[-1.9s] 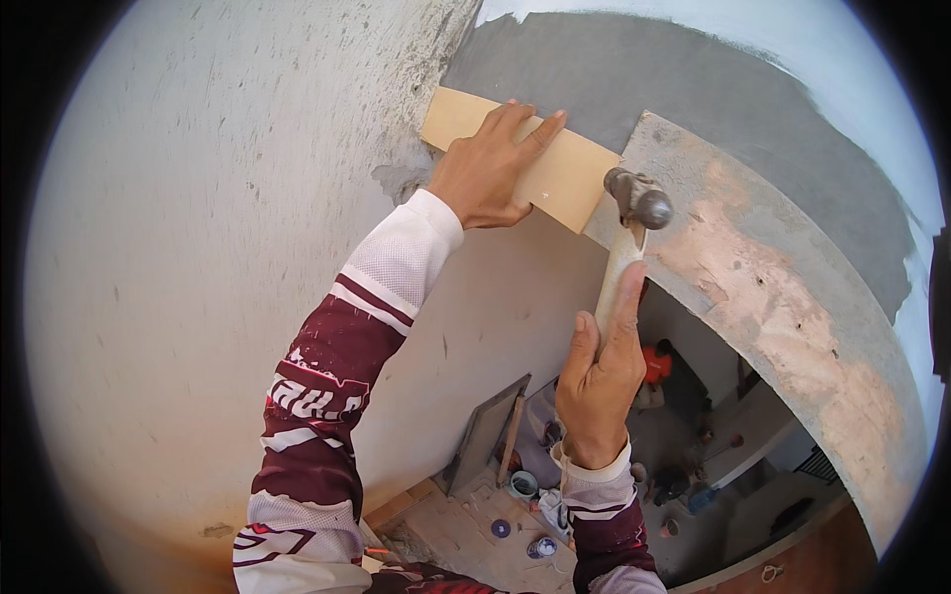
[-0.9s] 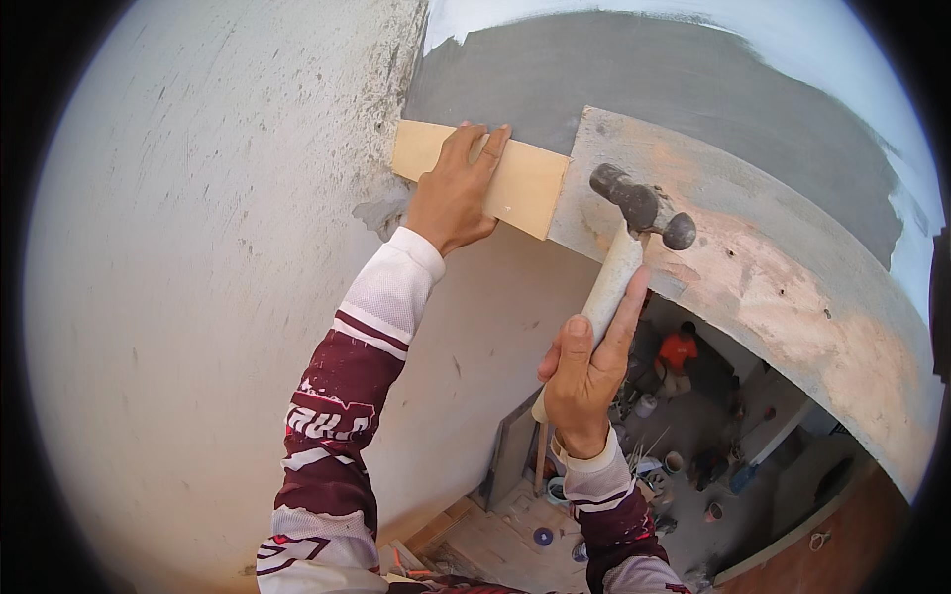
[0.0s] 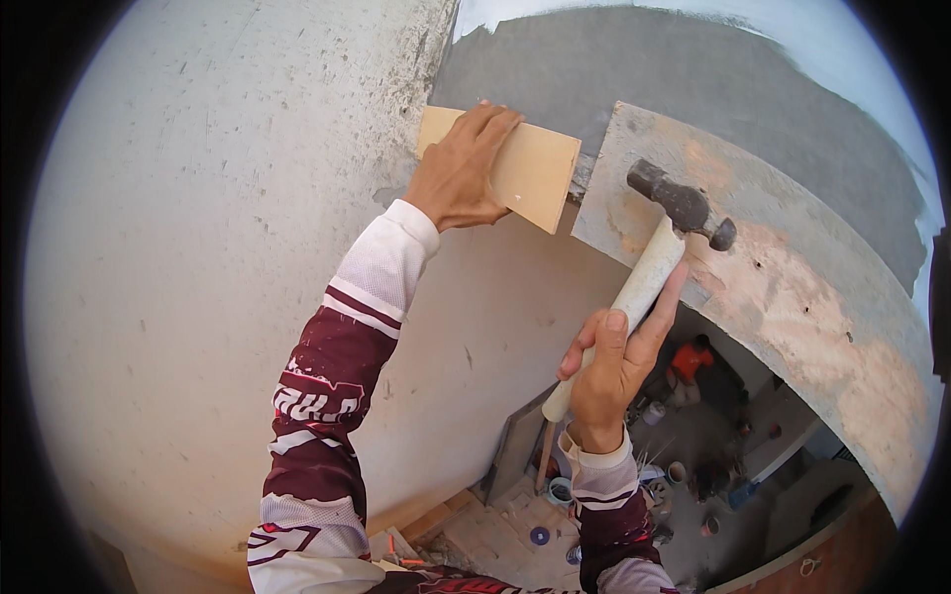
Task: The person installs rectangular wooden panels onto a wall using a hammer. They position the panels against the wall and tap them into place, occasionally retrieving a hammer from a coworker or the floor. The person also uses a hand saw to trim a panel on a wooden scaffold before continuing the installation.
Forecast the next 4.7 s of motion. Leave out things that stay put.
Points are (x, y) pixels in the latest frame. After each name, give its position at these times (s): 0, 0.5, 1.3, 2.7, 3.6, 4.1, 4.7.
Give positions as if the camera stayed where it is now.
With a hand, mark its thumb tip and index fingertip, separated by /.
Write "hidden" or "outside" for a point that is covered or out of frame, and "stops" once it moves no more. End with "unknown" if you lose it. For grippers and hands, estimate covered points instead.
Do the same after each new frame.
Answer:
tan rectangular wooden panel: (502, 163) (499, 168) (505, 165) (497, 163) (482, 161) (496, 162) (497, 165)
ball-peen hammer with white handle: (648, 278) (646, 281) (658, 278) (521, 239) (531, 239) (540, 377) (622, 277)
left hand: (514, 189)/(518, 121) (504, 186)/(515, 122) (502, 189)/(527, 118) (514, 184)/(521, 118) (501, 187)/(504, 121) (492, 181)/(507, 113) (500, 180)/(504, 114)
right hand: (605, 303)/(655, 261) (599, 309)/(651, 268) (616, 319)/(683, 274) (525, 316)/(528, 245) (530, 321)/(548, 251) (521, 424)/(548, 385) (595, 316)/(642, 270)

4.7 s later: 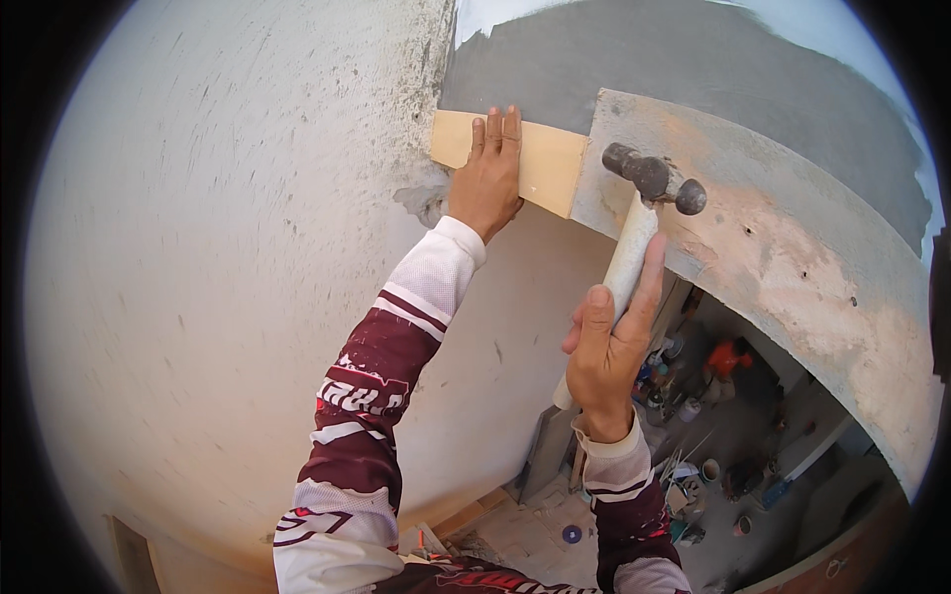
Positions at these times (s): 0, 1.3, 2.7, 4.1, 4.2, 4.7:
ball-peen hammer with white handle: (629, 255) (601, 234) (514, 332) (525, 215) (552, 204) (553, 367)
right hand: (603, 293)/(650, 248) (581, 270)/(638, 219) (516, 377)/(507, 330) (542, 265)/(572, 203) (540, 261)/(574, 199) (546, 397)/(569, 357)

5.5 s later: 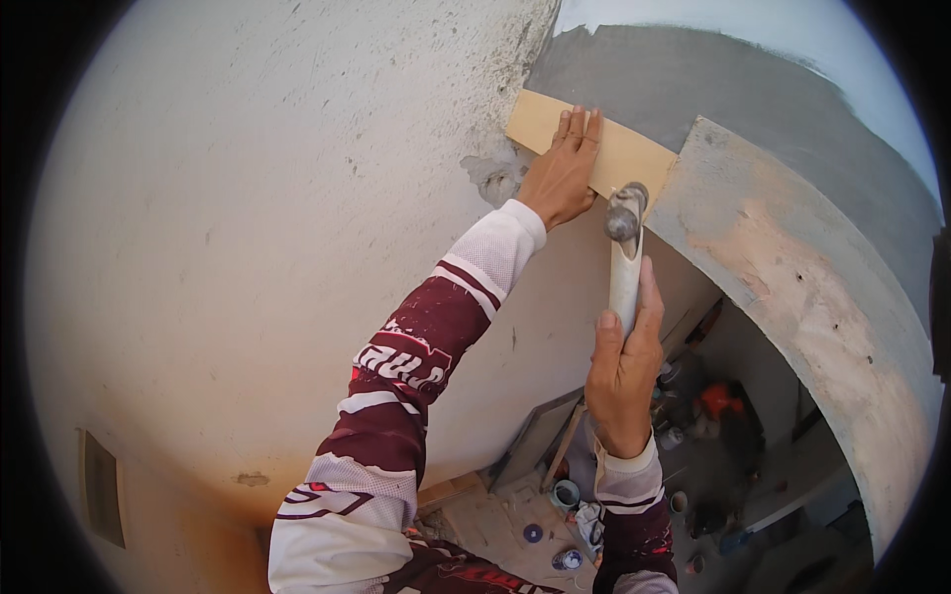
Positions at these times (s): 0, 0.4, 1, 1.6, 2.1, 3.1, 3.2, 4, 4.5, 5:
tan rectangular wooden panel: (594, 151) (600, 150) (587, 143) (595, 157) (520, 316) (582, 561) (561, 570) outside outside outside
ball-peen hammer with white handle: (624, 273) (647, 207) (643, 210) (623, 362) (583, 449) outside outside outside outside outside
left hand: (587, 172)/(596, 111) (588, 163)/(597, 112) (582, 175)/(586, 116) (601, 195)/(632, 136) (529, 333)/(529, 276) (577, 548)/(572, 544) (577, 566)/(576, 557) outside/(487, 591) outside outside
right hand: (610, 313)/(648, 266) (623, 263)/(660, 213) (612, 269)/(650, 219) (596, 400)/(632, 361) (572, 467)/(582, 455) (580, 593)/outside outside outside outside outside

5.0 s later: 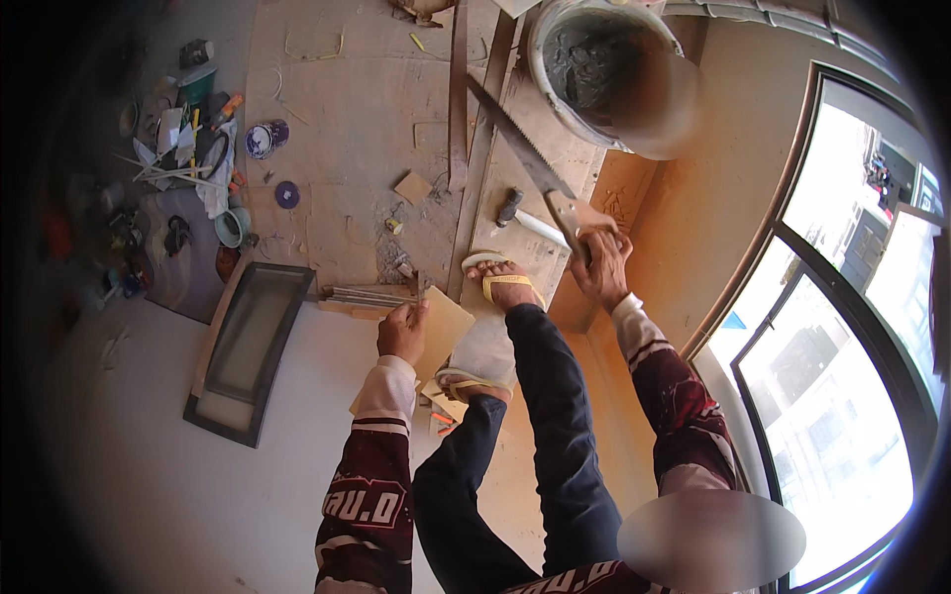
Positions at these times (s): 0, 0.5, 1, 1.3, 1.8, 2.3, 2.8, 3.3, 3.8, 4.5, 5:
tan rectangular wooden panel: (426, 342) (418, 362) (442, 380) (473, 348) (513, 271) (513, 245) (511, 253) (512, 257) (522, 262) (518, 261) (511, 255)
hand saw with wooden handle: (539, 171) (617, 385) (620, 381) (641, 350) (616, 319) (599, 318) (589, 314) (595, 330) (615, 357) (626, 344) (592, 341)
left hand: (423, 301)/(415, 317) (433, 325)/(411, 325) (472, 350)/(453, 342) (517, 326)/(510, 304) (566, 277)/(571, 256) (563, 250)/(563, 239) (571, 249)/(560, 245) (546, 261)/(553, 246) (534, 256)/(529, 231) (561, 258)/(557, 252) (559, 249)/(552, 246)
right hand: (577, 257)/(582, 240) (594, 420)/(603, 412) (609, 373)/(605, 370) (618, 362)/(611, 363) (588, 355)/(586, 354) (572, 359)/(573, 355) (561, 364)/(564, 359) (566, 375)/(569, 370) (577, 400)/(581, 396) (593, 390)/(605, 376) (563, 385)/(576, 370)

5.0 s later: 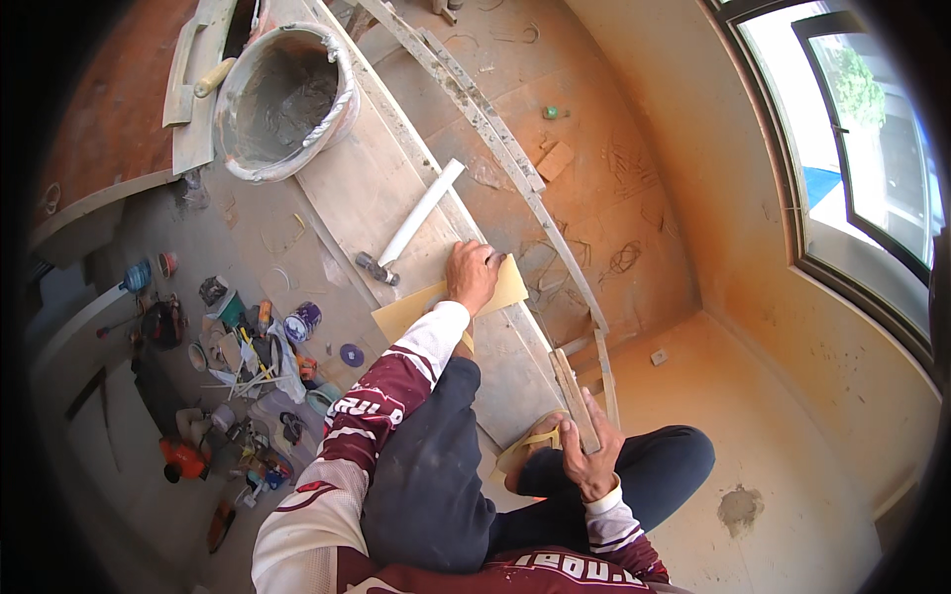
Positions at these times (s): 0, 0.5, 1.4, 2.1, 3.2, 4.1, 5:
hand saw with wooden handle: (548, 343) (539, 332) (538, 329) (533, 331) (526, 294) (528, 302) (534, 310)
right hand: (569, 420)/(585, 389) (553, 411)/(573, 380) (552, 409)/(570, 377) (543, 413)/(561, 382) (531, 348)/(550, 321) (533, 360)/(553, 331) (540, 376)/(559, 346)

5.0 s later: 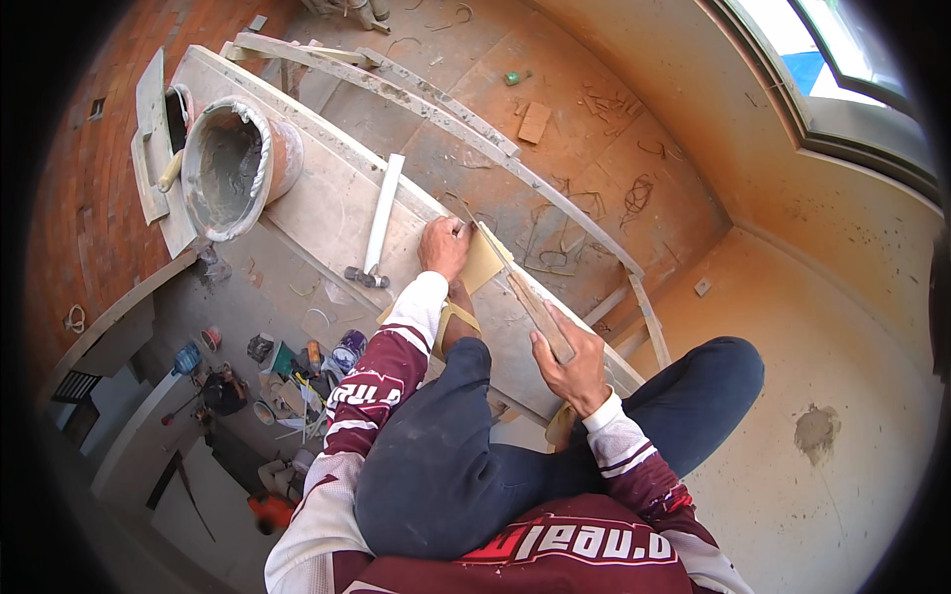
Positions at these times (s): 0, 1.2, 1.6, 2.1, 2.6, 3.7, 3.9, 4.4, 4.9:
hand saw with wooden handle: (510, 270) (513, 278) (512, 275) (508, 272) (519, 272) (534, 288) (530, 268) (525, 276) (529, 278)
left hand: (472, 224)/(459, 235) (473, 226)/(462, 234) (471, 225)/(460, 234) (471, 222)/(460, 230) (494, 265)/(470, 230) (502, 274)/(473, 229) (501, 271)/(472, 227) stops
right hand: (535, 337)/(547, 301) (537, 341)/(550, 304) (536, 346)/(550, 308) (533, 340)/(547, 303) (543, 338)/(556, 303) (565, 350)/(577, 316) (559, 329)/(572, 297) (555, 335)/(565, 304) (558, 337)/(570, 305)

